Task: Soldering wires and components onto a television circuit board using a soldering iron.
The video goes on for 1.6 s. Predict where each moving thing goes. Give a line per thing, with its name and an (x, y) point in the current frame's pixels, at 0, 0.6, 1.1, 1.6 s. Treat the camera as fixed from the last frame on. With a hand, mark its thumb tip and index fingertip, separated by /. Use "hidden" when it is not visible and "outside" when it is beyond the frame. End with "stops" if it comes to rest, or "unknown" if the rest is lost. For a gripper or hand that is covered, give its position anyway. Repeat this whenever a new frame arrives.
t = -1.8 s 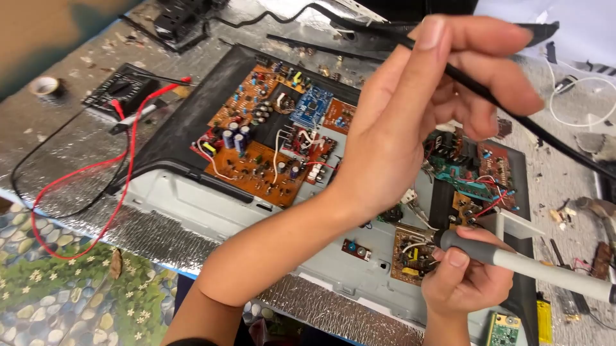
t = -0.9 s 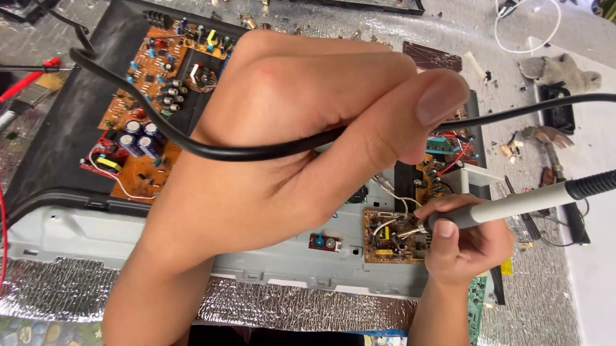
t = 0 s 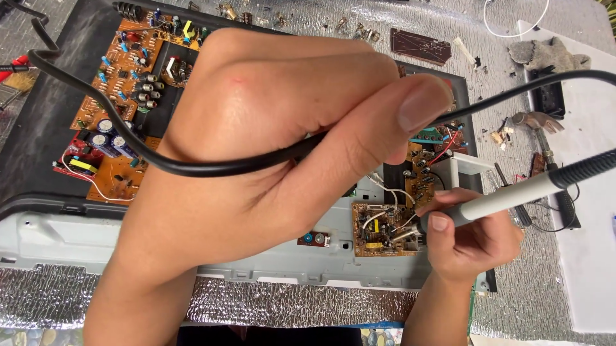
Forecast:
white and grey soldering iron: (489, 204) (541, 153) (535, 81) (483, 82)
black soldering iron power cord: (294, 152) (282, 152) (304, 122) (330, 113)
right hand: (439, 211)/(443, 201) (475, 139)/(492, 146) (484, 105)/(509, 88) (452, 88)/(464, 107)

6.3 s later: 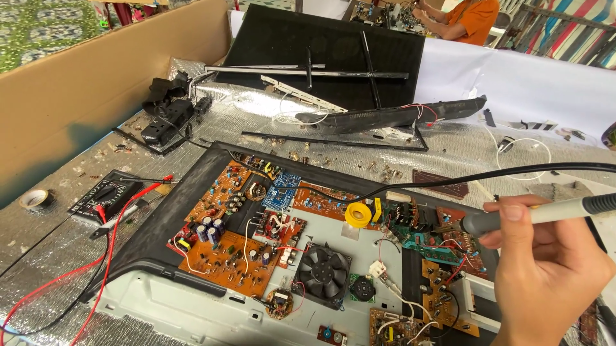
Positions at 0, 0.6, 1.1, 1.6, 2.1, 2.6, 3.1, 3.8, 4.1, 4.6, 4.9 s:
white and grey soldering iron: (541, 213) (538, 212) (533, 211) (537, 213) (544, 218) (541, 217) (541, 217) (537, 206) (495, 201) (465, 204) (461, 203)
black soldering iron power cord: (414, 185) (414, 185) (414, 185) (414, 185) (384, 172) (363, 174) (365, 178) (337, 174) (321, 173) (306, 178) (313, 180)
right hand: (517, 198)/(506, 205) (513, 196)/(505, 203) (512, 195)/(504, 204) (515, 196)/(509, 206) (522, 200)/(515, 209) (519, 199)/(512, 208) (518, 198)/(511, 209) (504, 195)/(501, 202) (472, 199)/(471, 207) (445, 206)/(447, 212) (442, 207)/(443, 210)

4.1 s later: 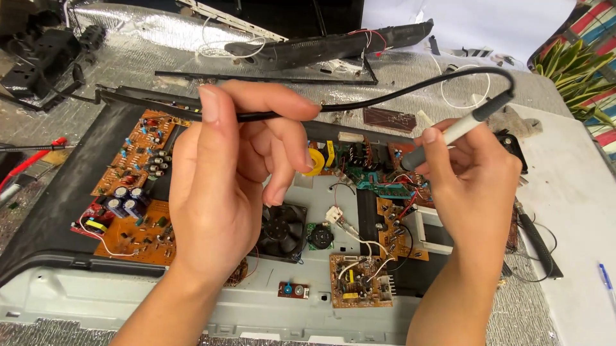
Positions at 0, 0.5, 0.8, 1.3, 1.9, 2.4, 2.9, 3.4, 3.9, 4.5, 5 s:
white and grey soldering iron: (455, 132) (421, 137) (416, 137) (417, 139) (419, 139) (423, 139) stops
black soldering iron power cord: (255, 116) (237, 124) (248, 126) (251, 127) (247, 128) (247, 128) (249, 128) (275, 125) stops
left hand: (211, 101)/(311, 110) (254, 112)/(328, 137) (264, 114)/(334, 143) (267, 119)/(333, 146) (268, 119)/(333, 147) (269, 120)/(331, 145) (272, 121)/(334, 146) (276, 121)/(339, 143) stops
right hand: (432, 131)/(430, 140) (401, 142)/(403, 149) (397, 144)/(399, 147) (399, 143)/(400, 147) (400, 143)/(402, 147) (404, 142)/(404, 149) stops

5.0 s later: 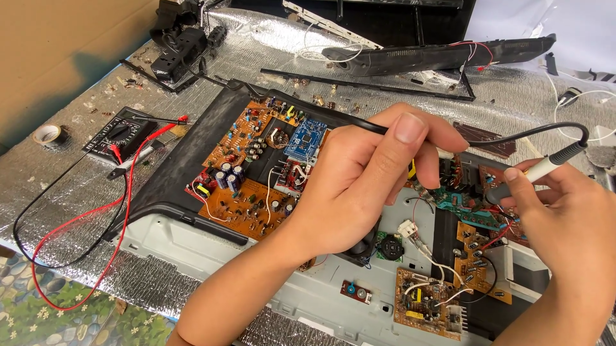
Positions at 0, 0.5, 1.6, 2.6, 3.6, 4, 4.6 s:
black soldering iron power cord: (378, 129) (377, 128) (379, 127) (378, 122) (384, 128) (393, 131) (397, 134)
left hand: (414, 124)/(462, 151) (413, 123)/(462, 151) (415, 121)/(462, 147) (415, 115)/(447, 158) (422, 124)/(450, 154) (434, 132)/(455, 151) (435, 136)/(455, 150)

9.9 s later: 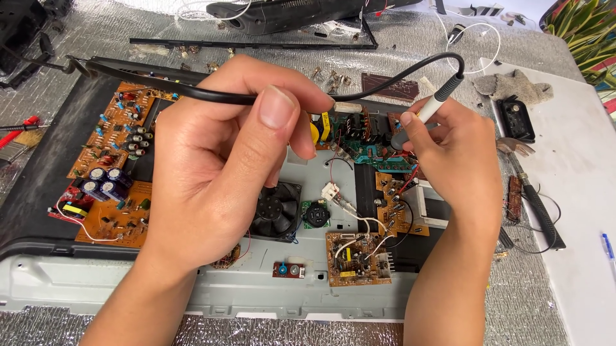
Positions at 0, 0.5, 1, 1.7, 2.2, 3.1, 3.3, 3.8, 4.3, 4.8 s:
white and grey soldering iron: (428, 110) (429, 108) (426, 107) (425, 109) (426, 109) (424, 108) (424, 107) (425, 106) (423, 106) (414, 105)
right hand: (407, 118)/(406, 120) (409, 115)/(408, 118) (404, 114)/(404, 117) (401, 116)/(402, 118) (404, 116)/(404, 120) (399, 116)/(400, 119) (399, 114)/(400, 112) (401, 110)/(403, 112) (402, 113)/(402, 118) (393, 112)/(393, 115)

